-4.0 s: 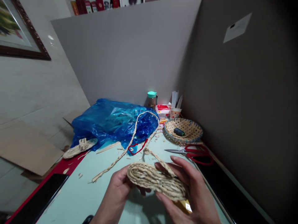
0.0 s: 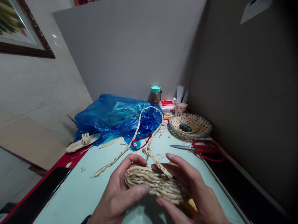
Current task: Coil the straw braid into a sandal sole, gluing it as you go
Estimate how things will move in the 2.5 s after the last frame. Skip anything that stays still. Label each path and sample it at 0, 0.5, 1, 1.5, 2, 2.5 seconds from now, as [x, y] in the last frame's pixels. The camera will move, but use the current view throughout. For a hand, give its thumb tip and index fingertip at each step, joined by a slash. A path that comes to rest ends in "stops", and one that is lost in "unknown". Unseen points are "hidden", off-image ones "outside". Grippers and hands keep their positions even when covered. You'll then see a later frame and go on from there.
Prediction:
coiled straw sole with trailing braid: [156, 184] [154, 189] [158, 195] [162, 205] [164, 211] [170, 221]
left hand: [150, 183]/[146, 164] [156, 186]/[151, 176] [155, 188]/[150, 181] [156, 195]/[152, 191] [157, 199]/[153, 195] [163, 209]/[159, 203]
right hand: [162, 194]/[167, 157] [169, 184]/[165, 160] [171, 169]/[179, 160] [172, 169]/[170, 159] [166, 185]/[160, 154] [170, 201]/[159, 158]

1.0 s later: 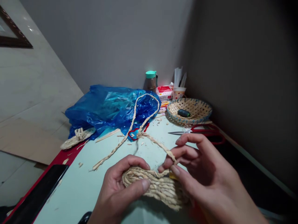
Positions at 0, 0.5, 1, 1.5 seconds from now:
coiled straw sole with trailing braid: [156, 187] [160, 196] [163, 202] [170, 212]
left hand: [152, 179]/[147, 172] [153, 186]/[149, 181] [155, 190]/[151, 185] [162, 198]/[158, 192]
right hand: [169, 159]/[178, 148] [170, 158]/[167, 147] [164, 175]/[157, 144] [169, 192]/[156, 148]

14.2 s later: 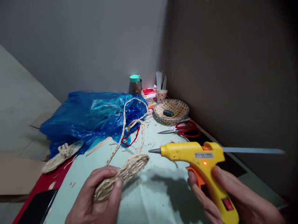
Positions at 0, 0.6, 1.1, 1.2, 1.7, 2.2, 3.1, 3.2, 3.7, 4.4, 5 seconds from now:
coiled straw sole with trailing braid: [122, 176] [125, 181] [135, 186] [137, 187] [141, 189] [145, 188] [142, 181] [142, 180] [143, 181] [145, 175] [149, 176]
yellow hot glue gun: [203, 162] [198, 174] [194, 185] stops
left hand: [117, 177]/[114, 173] [113, 177]/[113, 173] [124, 180]/[123, 176] [126, 182]/[125, 177] [133, 183]/[131, 179] [138, 181]/[144, 177] [138, 174]/[140, 171] [138, 173]/[138, 165] [140, 180]/[144, 167] [138, 183]/[142, 166] [137, 183]/[146, 173]

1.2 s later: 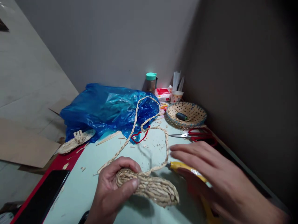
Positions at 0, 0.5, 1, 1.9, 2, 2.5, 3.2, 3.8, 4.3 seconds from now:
coiled straw sole with trailing braid: [148, 187] [151, 189] [154, 189] [152, 181] [151, 180] [151, 181] [155, 176] [160, 178] [159, 178]
left hand: [137, 179]/[135, 174] [144, 181]/[140, 176] [148, 181]/[154, 177] [147, 174]/[150, 170] [147, 173]/[148, 164] [149, 180]/[153, 168] [146, 181]/[152, 166] [146, 181]/[156, 174] [147, 181]/[157, 174]
right hand: [187, 170]/[171, 162] [184, 177]/[175, 187] [185, 181]/[177, 191] [159, 199]/[161, 184] [158, 197]/[159, 184] [162, 193]/[158, 184] [176, 176]/[170, 148] [168, 161]/[168, 166] [169, 159]/[172, 158]

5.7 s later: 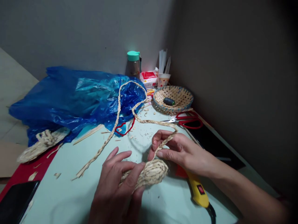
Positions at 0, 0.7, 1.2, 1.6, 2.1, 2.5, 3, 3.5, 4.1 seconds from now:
coiled straw sole with trailing braid: [144, 175] [141, 175] [139, 171] [140, 171] [141, 171] [141, 173] [138, 188] [146, 214] [144, 198]
left hand: [136, 178]/[145, 165] [133, 176]/[143, 164] [133, 172]/[140, 160] [134, 175]/[141, 163] [140, 173]/[139, 157] [138, 174]/[145, 165] [113, 158]/[115, 150] [133, 165]/[142, 169] [146, 180]/[144, 179]
right hand: [154, 152]/[156, 152] [157, 153]/[154, 148] [151, 176]/[145, 147] [151, 178]/[145, 150] [152, 176]/[147, 150] [151, 178]/[144, 153] [156, 188]/[147, 158] [169, 213]/[152, 170] [161, 203]/[145, 169]

